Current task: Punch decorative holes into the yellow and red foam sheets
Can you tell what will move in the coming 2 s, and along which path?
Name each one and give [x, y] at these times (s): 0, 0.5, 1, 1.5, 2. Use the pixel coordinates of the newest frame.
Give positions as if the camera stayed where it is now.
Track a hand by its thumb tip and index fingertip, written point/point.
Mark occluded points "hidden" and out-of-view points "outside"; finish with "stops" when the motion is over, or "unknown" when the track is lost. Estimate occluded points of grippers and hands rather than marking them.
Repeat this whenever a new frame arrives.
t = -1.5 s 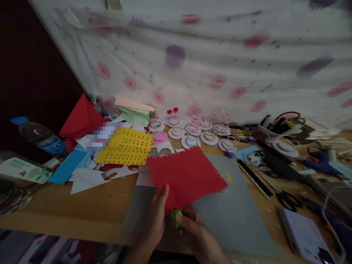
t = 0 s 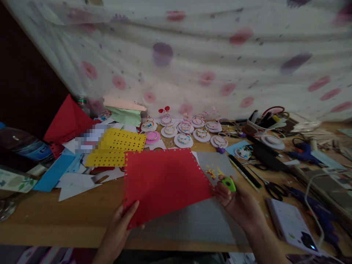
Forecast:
red foam sheet with punched edges: [164, 183] [174, 180] stops
small green craft punch: [229, 185] [171, 228] [168, 223] [168, 222] [166, 218]
left hand: [141, 201]/[138, 199] [159, 196]/[157, 202] stops
right hand: [230, 176]/[222, 177] [174, 234]/[171, 225] [172, 220]/[169, 217] [170, 217]/[168, 217] [170, 212]/[165, 212]

